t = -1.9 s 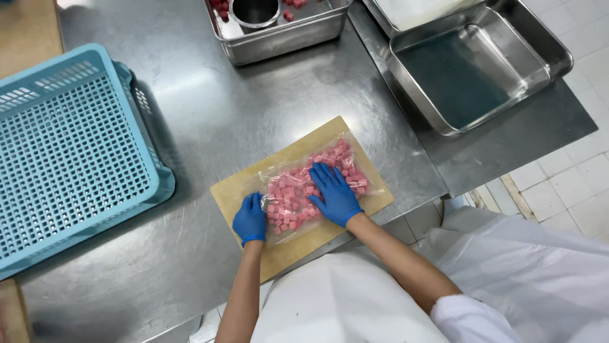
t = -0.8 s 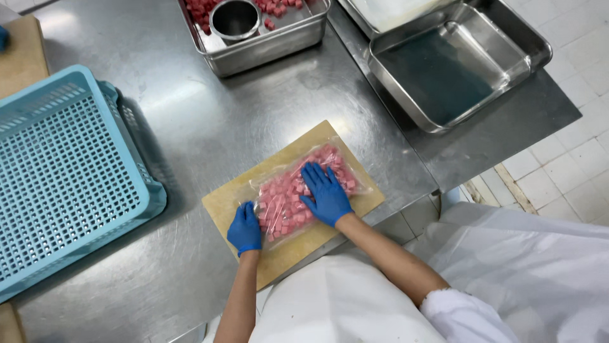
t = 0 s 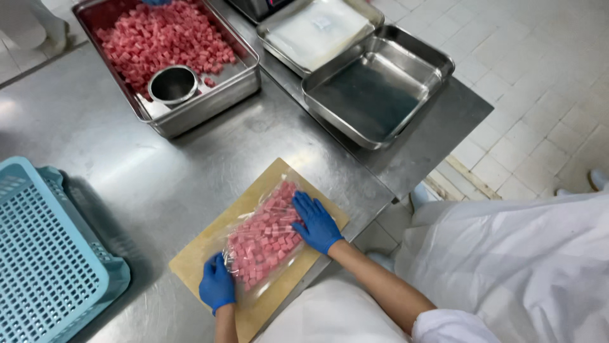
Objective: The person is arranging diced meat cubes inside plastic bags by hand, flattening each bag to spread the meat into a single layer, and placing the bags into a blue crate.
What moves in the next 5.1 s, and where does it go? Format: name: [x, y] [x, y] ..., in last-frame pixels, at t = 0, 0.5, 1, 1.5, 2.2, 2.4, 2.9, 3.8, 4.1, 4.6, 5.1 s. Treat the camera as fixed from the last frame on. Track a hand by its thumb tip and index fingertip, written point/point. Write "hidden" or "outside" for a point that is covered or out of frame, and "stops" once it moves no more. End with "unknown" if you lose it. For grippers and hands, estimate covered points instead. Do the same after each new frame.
left hand: [215, 262]/[213, 258] [290, 226]/[277, 207] [269, 236]/[253, 219] [249, 241]/[232, 226] [234, 258]/[219, 243] [234, 258]/[220, 244] [230, 260]/[216, 245] [230, 260]/[219, 245] [230, 259]/[218, 244] [227, 260]/[220, 244] [225, 263]/[218, 246]
right hand: [291, 222]/[292, 198] [295, 215]/[293, 195] [274, 210]/[274, 204] [264, 213]/[260, 210] [263, 215]/[262, 215] [262, 217]/[260, 215] [258, 227]/[252, 224] [298, 209]/[296, 204] [292, 207]/[290, 202] [270, 204]/[266, 198] [272, 205]/[268, 201]

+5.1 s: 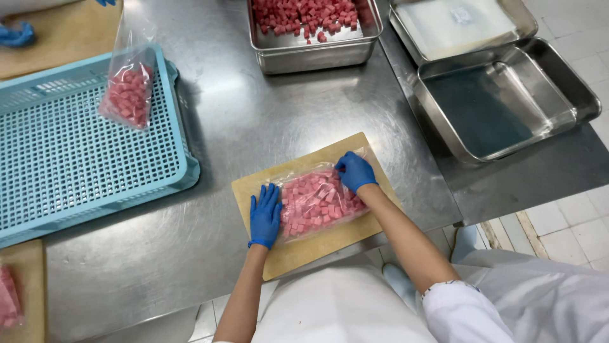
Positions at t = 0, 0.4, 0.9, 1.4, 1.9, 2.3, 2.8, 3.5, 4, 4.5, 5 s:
right hand: [339, 173]/[337, 168] [333, 174]/[331, 169] [317, 184]/[315, 178] [316, 187]/[316, 181] [320, 188]/[319, 184] [322, 191]/[322, 185] [321, 183]/[316, 179] [309, 186]/[307, 184] [309, 189]/[310, 186] [308, 199]/[307, 197] [314, 201]/[310, 199]

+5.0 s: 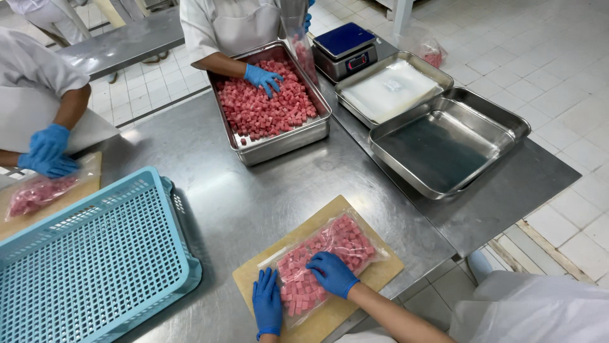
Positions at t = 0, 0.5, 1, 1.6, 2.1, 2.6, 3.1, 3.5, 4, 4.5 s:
left hand: [273, 287]/[274, 270] [269, 292]/[261, 277] [302, 278]/[288, 260] [300, 278]/[287, 260] [298, 278]/[288, 260] [298, 276]/[287, 257] stops
right hand: [311, 269]/[307, 268] [370, 270]/[372, 251] [362, 265]/[358, 256] [355, 244]/[355, 236] [350, 244]/[351, 241] [344, 244]/[344, 241] [325, 250]/[325, 245] [329, 253]/[327, 247] [325, 251]/[322, 251] [329, 255]/[326, 252]

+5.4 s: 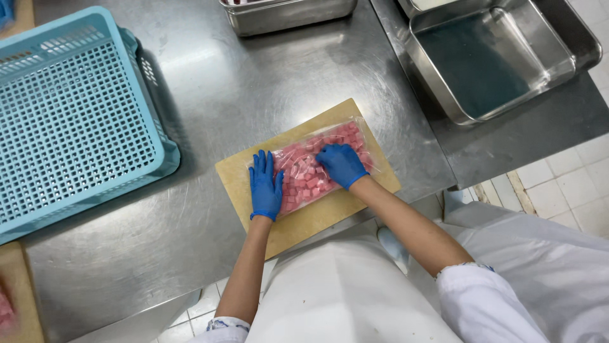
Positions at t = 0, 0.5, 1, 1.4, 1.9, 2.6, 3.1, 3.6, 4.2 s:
left hand: [281, 173]/[272, 154] [277, 177]/[268, 158] [280, 180]/[271, 161] [276, 182]/[267, 163] [270, 183]/[268, 165] [267, 184]/[266, 166] [267, 186]/[267, 169] [261, 185]/[261, 170] [268, 180]/[263, 162]
right hand: [324, 161]/[320, 162] [321, 164]/[314, 164] [314, 175]/[311, 172] [313, 177]/[310, 174] [317, 181]/[313, 178] [304, 186]/[296, 180] [302, 184]/[299, 180] [302, 184]/[299, 182] [306, 174]/[303, 172]

